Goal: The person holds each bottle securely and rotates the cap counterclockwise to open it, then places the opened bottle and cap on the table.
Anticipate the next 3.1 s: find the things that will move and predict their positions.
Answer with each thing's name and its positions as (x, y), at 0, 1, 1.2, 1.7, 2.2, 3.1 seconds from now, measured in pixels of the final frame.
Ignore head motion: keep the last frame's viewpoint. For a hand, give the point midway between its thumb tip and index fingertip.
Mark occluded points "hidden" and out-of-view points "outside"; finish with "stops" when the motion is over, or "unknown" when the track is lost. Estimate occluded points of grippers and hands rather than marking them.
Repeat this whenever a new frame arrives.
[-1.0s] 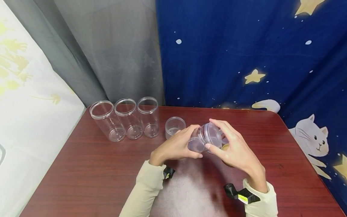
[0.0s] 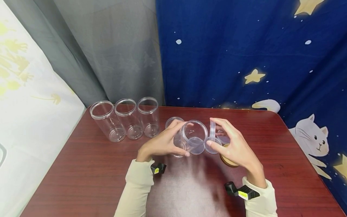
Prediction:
tall clear plastic jar: (188, 138) (181, 139) (180, 140) (181, 142) (181, 143) (181, 146)
clear plastic screw lid: (213, 133) (209, 127) (209, 128) (208, 130) (206, 131) (203, 130)
left hand: (188, 139) (180, 139) (179, 139) (178, 141) (179, 142) (178, 145)

